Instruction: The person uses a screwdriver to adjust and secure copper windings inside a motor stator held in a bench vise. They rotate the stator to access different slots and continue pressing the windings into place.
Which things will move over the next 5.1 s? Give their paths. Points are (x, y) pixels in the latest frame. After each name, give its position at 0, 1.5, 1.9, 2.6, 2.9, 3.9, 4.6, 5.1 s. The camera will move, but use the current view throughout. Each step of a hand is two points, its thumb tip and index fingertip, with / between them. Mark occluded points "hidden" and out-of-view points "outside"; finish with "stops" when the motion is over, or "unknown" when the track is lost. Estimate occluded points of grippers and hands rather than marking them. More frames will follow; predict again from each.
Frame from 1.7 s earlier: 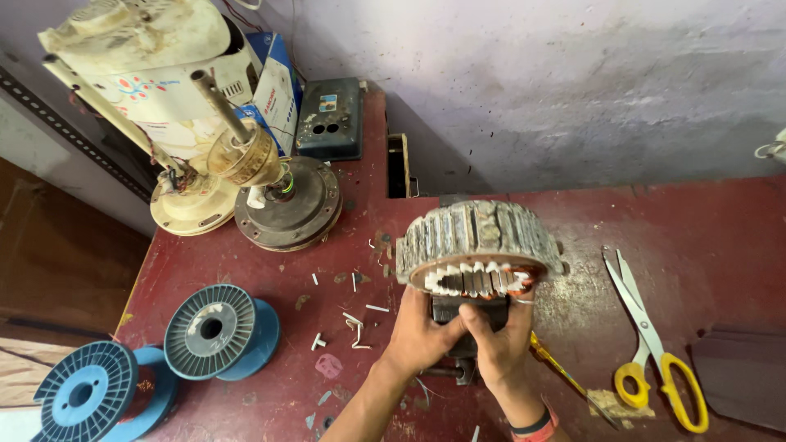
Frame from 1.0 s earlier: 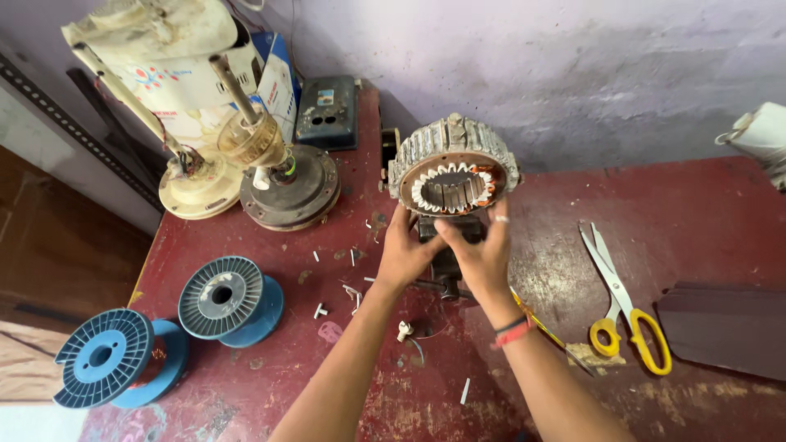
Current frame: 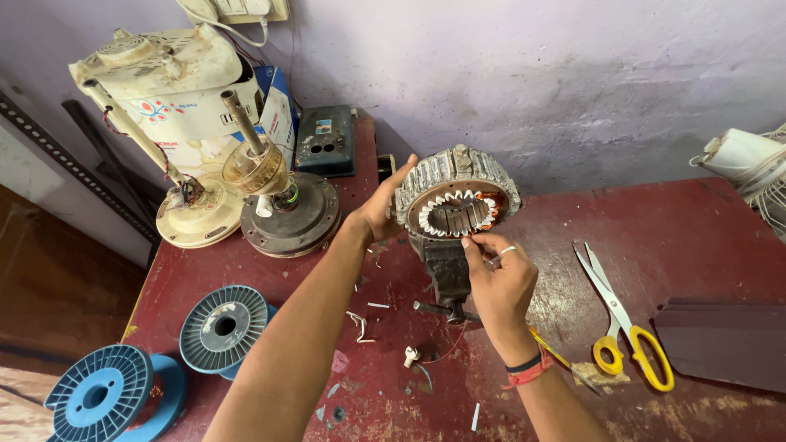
left hand: (411, 158)/(447, 182) (407, 182)/(431, 179) (392, 245)/(397, 239) (465, 283)/(463, 261) (421, 276)/(418, 243) (442, 143)/(452, 176) (435, 144)/(447, 172) (413, 145)/(413, 187)
right hand: (467, 240)/(476, 237) (465, 365)/(467, 367) (463, 378)/(463, 376) (492, 300)/(492, 296) (482, 246)/(487, 250) (458, 212)/(465, 213) (439, 248)/(445, 240) (440, 245)/(444, 243)

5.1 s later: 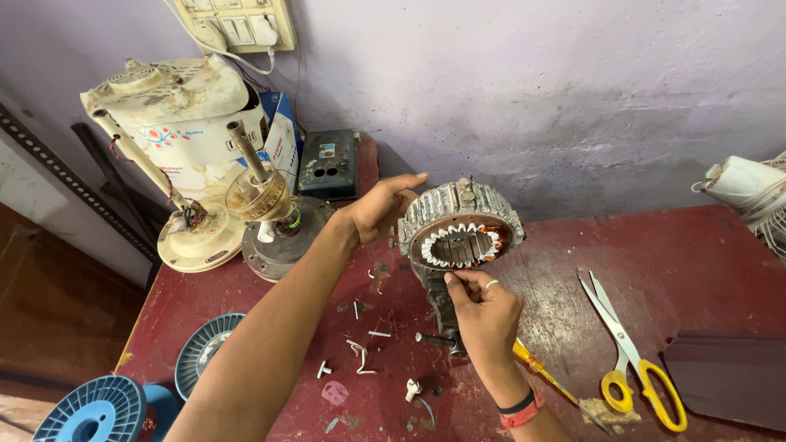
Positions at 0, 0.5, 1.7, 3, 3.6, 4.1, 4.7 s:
dark metal bench vise: (440, 302) (440, 302) (440, 302) (440, 302) (455, 295) (456, 290) (450, 286)
left hand: (423, 174)/(423, 215) (427, 184)/(441, 203) (431, 188)/(444, 207) (408, 211)/(430, 220) (468, 276)/(454, 234) (466, 273)/(459, 238) (464, 274)/(458, 240)
right hand: (451, 277)/(454, 275) (462, 275)/(465, 275) (460, 287)/(465, 278) (480, 309)/(479, 313) (480, 309)/(480, 312) (488, 312)/(485, 317) (488, 313)/(485, 318)

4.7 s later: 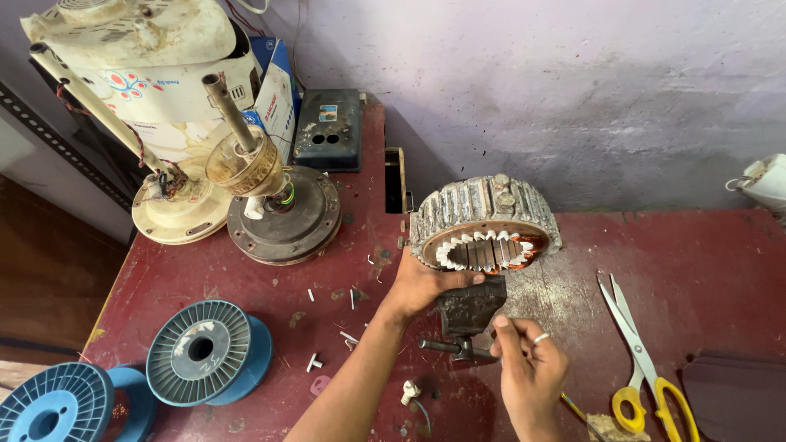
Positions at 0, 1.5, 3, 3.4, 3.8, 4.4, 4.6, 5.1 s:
left hand: (479, 281)/(474, 238) (477, 286)/(471, 241) (474, 277)/(457, 224) (485, 313)/(438, 246) (474, 319)/(436, 275) (434, 346)/(431, 348) (426, 340)/(421, 342) (401, 356)/(396, 348)
right hand: (501, 323)/(496, 328) (515, 285)/(496, 233) (495, 273)/(491, 236) (518, 267)/(506, 231) (517, 266)/(510, 243) (487, 386)/(494, 352) (481, 386)/(489, 348) (460, 347)/(503, 299)

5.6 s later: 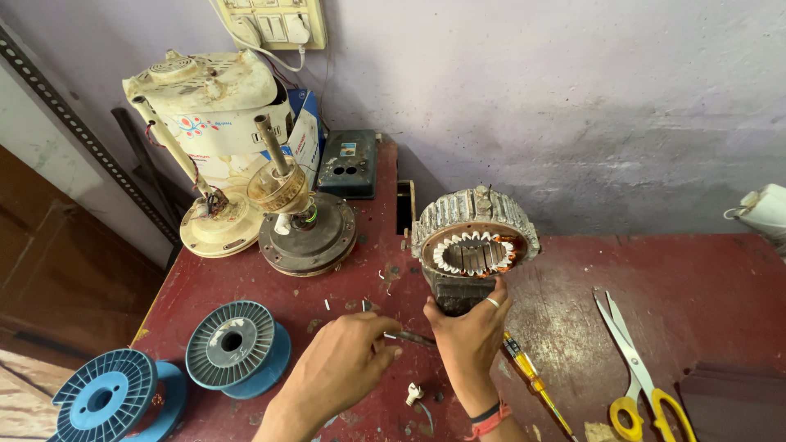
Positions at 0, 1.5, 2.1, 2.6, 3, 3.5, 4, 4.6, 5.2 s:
ribbed motor stator with copper windings: (475, 236) (495, 224) (498, 222) (476, 206) stops
dark metal bench vise: (462, 298) (438, 277) (441, 283) (412, 308) stops
yellow-handled screwdriver: (534, 381) (534, 381) (525, 363) (627, 277) (548, 220) (508, 204) (505, 204) (497, 186) (470, 193)
left hand: (398, 351)/(400, 327) (424, 325)/(421, 290) (410, 317)/(400, 268) (430, 285)/(419, 259) (459, 244)/(451, 236) (466, 249)/(467, 232) (466, 250)/(468, 237) (470, 249)/(458, 238) (474, 250)/(463, 240)
right hand: (427, 303)/(501, 278) (583, 280)/(590, 257) (530, 392)/(532, 378) (607, 285)/(629, 272) (526, 220)/(542, 220) (495, 210)/(529, 207) (493, 212)/(529, 209) (482, 200)/(506, 193) (460, 201)/(488, 189)

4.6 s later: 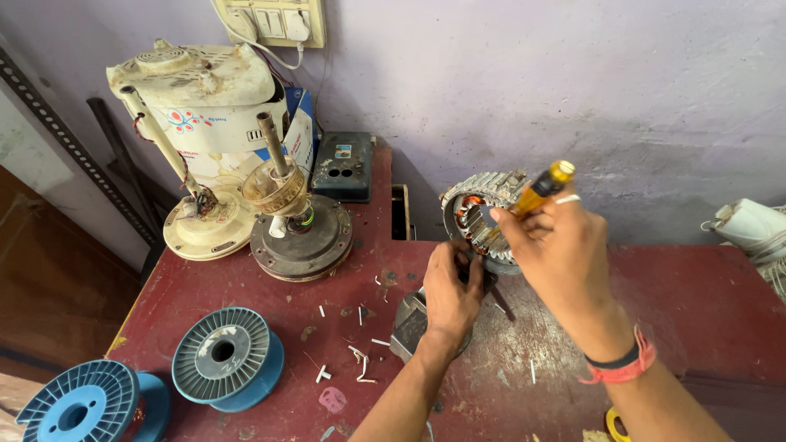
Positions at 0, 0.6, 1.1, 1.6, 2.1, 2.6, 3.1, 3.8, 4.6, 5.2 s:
yellow-handled screwdriver: (528, 201) (503, 212) (495, 205) (575, 289) (549, 306) (526, 310) (531, 307) (551, 274) (528, 275) (546, 280)
left hand: (477, 261)/(465, 250) (481, 262)/(471, 251) (479, 261)/(475, 252) (473, 266)/(475, 249) (472, 267)/(475, 249) (471, 265)/(474, 249) (470, 252)/(456, 254) (470, 248)/(460, 248) (467, 242)/(462, 249) (465, 237)/(459, 247)
right hand: (498, 213)/(523, 206) (475, 213)/(504, 201) (473, 211)/(505, 211) (530, 267)/(553, 269) (508, 294)/(530, 292) (496, 301)/(509, 300) (496, 294)/(513, 299) (518, 262)/(529, 273) (493, 264)/(509, 269) (510, 274)/(527, 277)

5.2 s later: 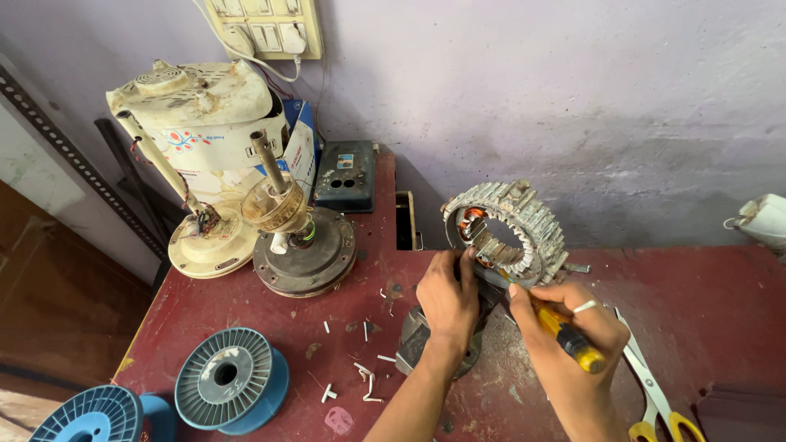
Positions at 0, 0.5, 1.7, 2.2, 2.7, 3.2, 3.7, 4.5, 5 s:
yellow-handled screwdriver: (548, 317) (532, 315) (532, 356) (506, 355) (513, 342) (498, 335) (476, 330) (523, 345) (525, 351)
right hand: (516, 291)/(535, 294) (503, 290)/(520, 299) (509, 322)/(525, 331) (489, 326)/(505, 332) (492, 308)/(509, 319) (481, 305)/(496, 314) (463, 304)/(473, 317) (501, 307)/(517, 323) (501, 310)/(516, 327)

